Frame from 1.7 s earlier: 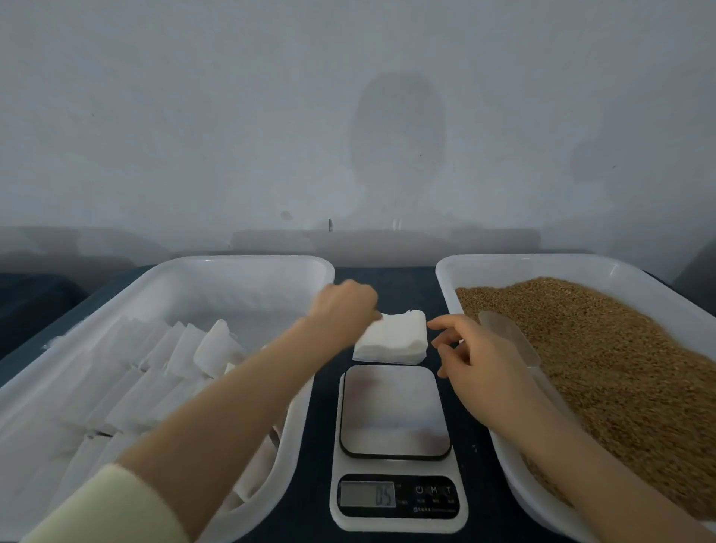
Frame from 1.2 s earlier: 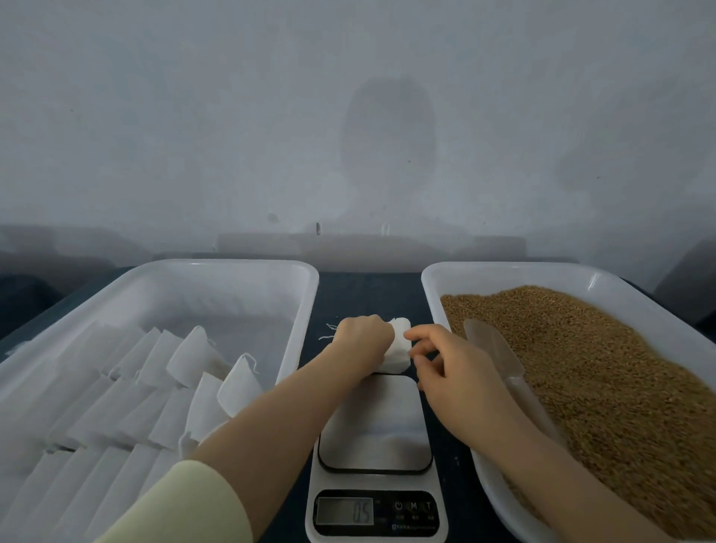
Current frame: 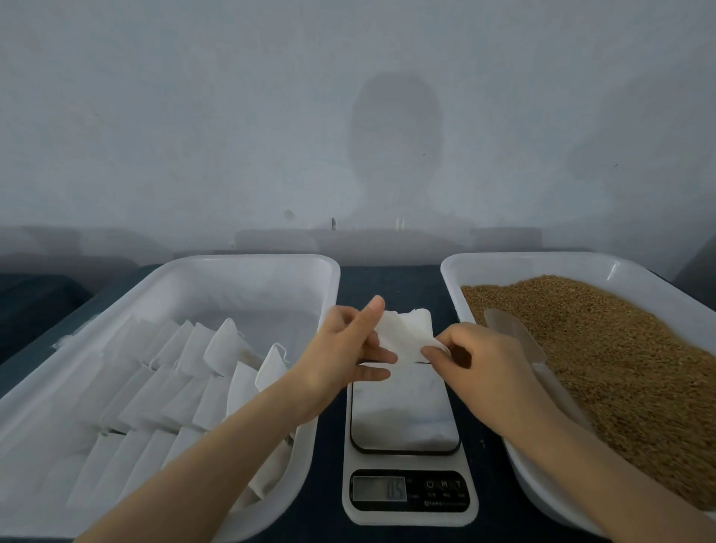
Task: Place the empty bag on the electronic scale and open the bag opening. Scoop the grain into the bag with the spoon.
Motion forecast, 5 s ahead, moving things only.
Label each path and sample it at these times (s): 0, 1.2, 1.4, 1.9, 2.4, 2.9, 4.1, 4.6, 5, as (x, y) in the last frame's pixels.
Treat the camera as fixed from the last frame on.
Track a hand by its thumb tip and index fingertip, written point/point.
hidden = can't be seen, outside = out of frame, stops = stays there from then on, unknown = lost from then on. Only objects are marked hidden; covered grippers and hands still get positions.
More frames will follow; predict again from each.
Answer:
white drawstring bag: (403, 338) (400, 340) (401, 341) (399, 324) (413, 328) (415, 356) (409, 380) stops
clear plastic scoop: (522, 345) (522, 345) (522, 345) (522, 345) (522, 345) (522, 345) (520, 349) (661, 323) (588, 333)
left hand: (386, 303)/(381, 319) (411, 375)/(388, 307) (404, 371)/(354, 284) (381, 316)/(392, 317) (389, 313)/(384, 318) (429, 387)/(429, 320) (421, 383)/(420, 338) (423, 385)/(421, 340) (418, 388)/(416, 343)
right hand: (423, 349)/(437, 362) (428, 346)/(434, 341) (425, 348)/(429, 354) (442, 331)/(418, 325) (436, 324)/(435, 349) (421, 355)/(415, 360) (526, 361)/(553, 372) (686, 346)/(710, 323) (599, 351)/(605, 334)

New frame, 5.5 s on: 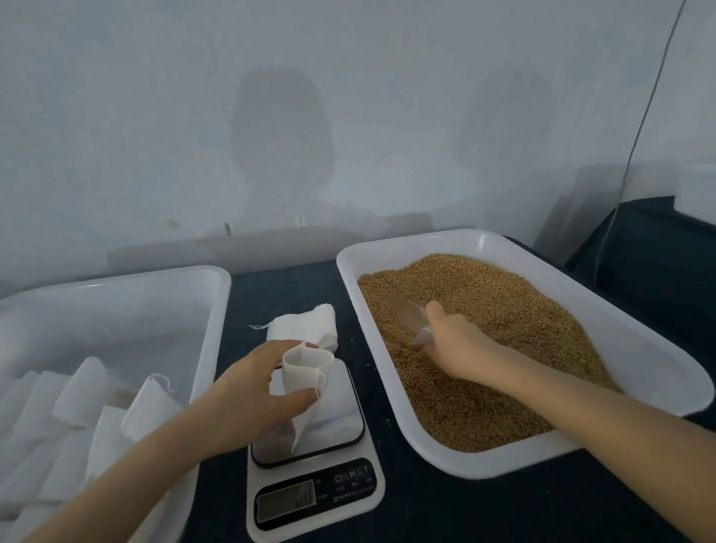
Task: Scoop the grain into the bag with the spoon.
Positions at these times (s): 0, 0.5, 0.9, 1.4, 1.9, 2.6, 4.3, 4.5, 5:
clear plastic scoop: (414, 321) (411, 314) (383, 287) (343, 337) (330, 342) (324, 339) (327, 225) (376, 260) (394, 297)
left hand: (316, 385)/(310, 339) (320, 388)/(315, 337) (319, 384)/(313, 335) (318, 386)/(314, 339) (321, 383)/(316, 340) (331, 385)/(318, 341) (319, 376)/(306, 342) stops
right hand: (424, 342)/(425, 326) (420, 329)/(436, 336) (417, 321)/(431, 311) (411, 337)/(400, 312) (400, 310)/(380, 292) (378, 297)/(360, 276) (380, 211)/(398, 200) (411, 267)/(432, 262) (438, 304)/(425, 286)

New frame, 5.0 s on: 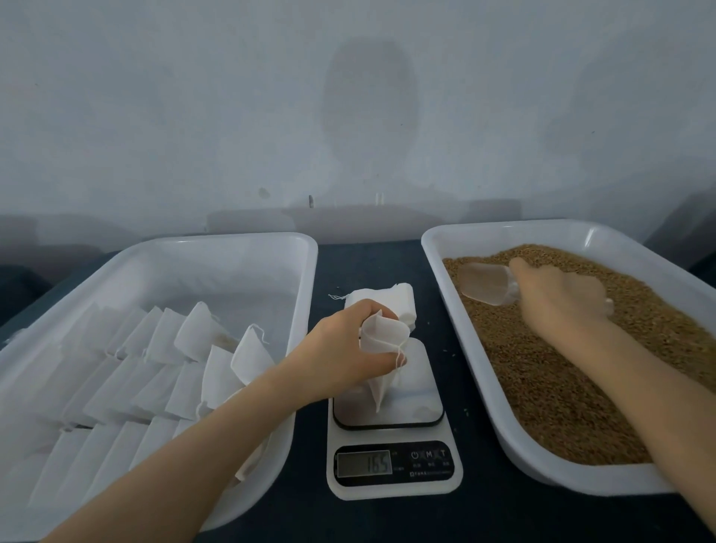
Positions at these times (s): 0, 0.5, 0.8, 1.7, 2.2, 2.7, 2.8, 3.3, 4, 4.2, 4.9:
clear plastic scoop: (490, 283) (489, 290) (487, 280) (438, 275) (451, 284) (436, 296) (434, 295) (427, 286) (409, 279) (435, 237) (479, 309)
left hand: (406, 356)/(396, 319) (405, 355)/(396, 320) (404, 355)/(396, 320) (403, 351)/(393, 315) (405, 348)/(396, 314) (411, 352)/(399, 318) (412, 352)/(400, 318) (411, 350)/(397, 327) (409, 339)/(389, 316) stops
right hand: (535, 298)/(521, 277) (501, 293)/(524, 301) (499, 286)/(522, 293) (492, 266)/(479, 247) (503, 259)/(487, 242) (488, 260)/(469, 244) (482, 257)/(465, 240) (475, 243)/(453, 224) (468, 211)/(438, 198) (504, 201)/(509, 182) (455, 302)/(457, 301)

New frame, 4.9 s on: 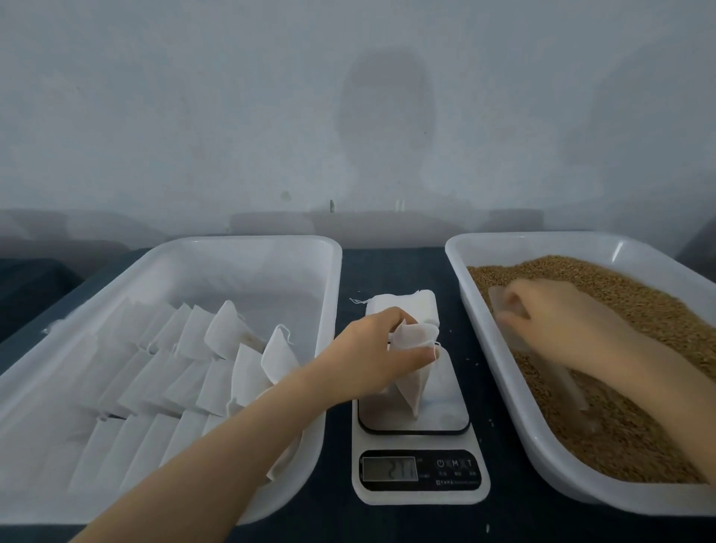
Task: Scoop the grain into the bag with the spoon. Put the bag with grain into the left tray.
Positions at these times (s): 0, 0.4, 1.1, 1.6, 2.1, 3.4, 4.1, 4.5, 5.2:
white drawstring bag: (413, 367) (414, 371) (415, 348) (423, 344) (423, 351) (422, 353) (416, 351) (400, 304) (257, 322)
clear plastic scoop: (511, 319) (530, 311) stops
left hand: (436, 346)/(419, 331) (430, 360)/(418, 331) (391, 317)/(382, 321) (393, 325)/(389, 328) (401, 340)/(396, 329) (409, 347)/(400, 341) (403, 339)/(391, 350) (375, 297)/(359, 316) (249, 338)/(243, 340)
right hand: (485, 311)/(487, 310) (414, 353)/(423, 355) (429, 343)/(437, 336) (433, 330)/(424, 309) (432, 332)/(426, 316) (424, 346)/(422, 337) (414, 352)/(425, 350) (429, 310)/(430, 314) (436, 310)/(425, 308)

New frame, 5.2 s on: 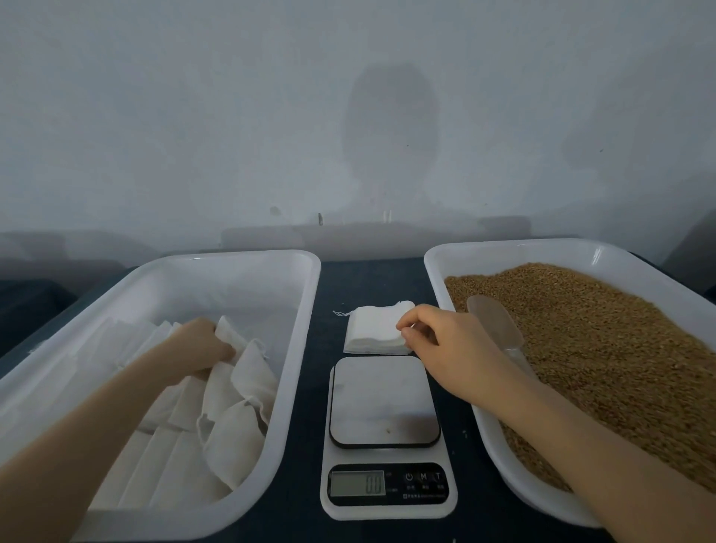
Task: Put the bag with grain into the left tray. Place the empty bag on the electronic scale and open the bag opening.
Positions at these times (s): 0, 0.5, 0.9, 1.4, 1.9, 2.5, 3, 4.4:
white drawstring bag: (378, 322) (378, 322) (395, 320) (371, 315) (348, 343) (369, 332) (385, 342) (365, 330)
left hand: (228, 354)/(222, 356) (368, 305)/(357, 307) (356, 329)/(360, 329) (345, 302)/(344, 298) (348, 319)/(339, 299) (377, 332)/(379, 343) (381, 339)/(386, 349) (392, 356)/(388, 364)
right hand: (404, 323)/(395, 321) (395, 360)/(384, 365) (394, 360)/(384, 366) (380, 341)/(381, 326) (361, 368)/(366, 357) (376, 341)/(387, 347) (375, 347)/(385, 354) (393, 344)/(389, 360)

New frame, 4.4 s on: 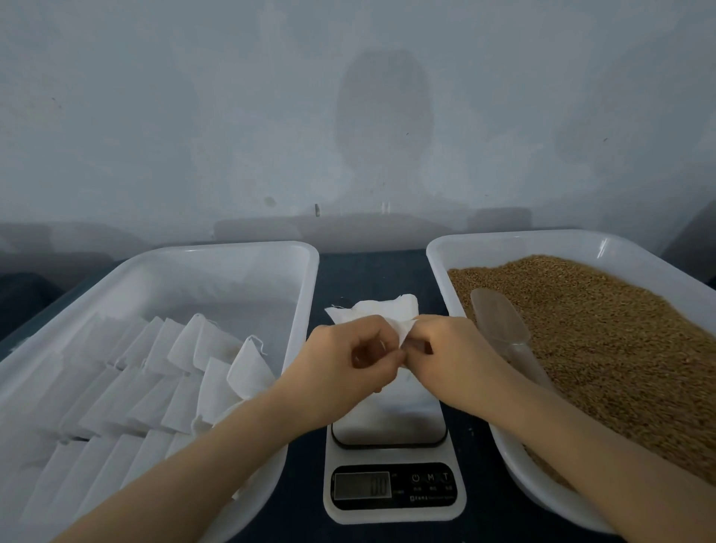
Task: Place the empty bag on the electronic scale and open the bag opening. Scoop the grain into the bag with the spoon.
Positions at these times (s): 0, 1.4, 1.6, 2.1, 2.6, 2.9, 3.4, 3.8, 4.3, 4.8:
white drawstring bag: (375, 327) (395, 329) (395, 335) (391, 340) (388, 358) stops
clear plastic scoop: (503, 322) (503, 322) (503, 322) (503, 322) (499, 323) (522, 313) (523, 339) (500, 347) (501, 331) (502, 304)
left hand: (399, 353)/(395, 361) (364, 352)/(386, 289) (353, 354)/(392, 289) (405, 364)/(393, 311) (413, 374)/(403, 320) stops
right hand: (399, 339)/(395, 356) (410, 323)/(441, 359) (402, 329)/(409, 358) (394, 335)/(387, 348) (527, 349)/(529, 343) (529, 339)/(560, 328) (543, 375)/(548, 345) (503, 369)/(523, 359) (513, 346)/(527, 373) (514, 343)/(542, 333)

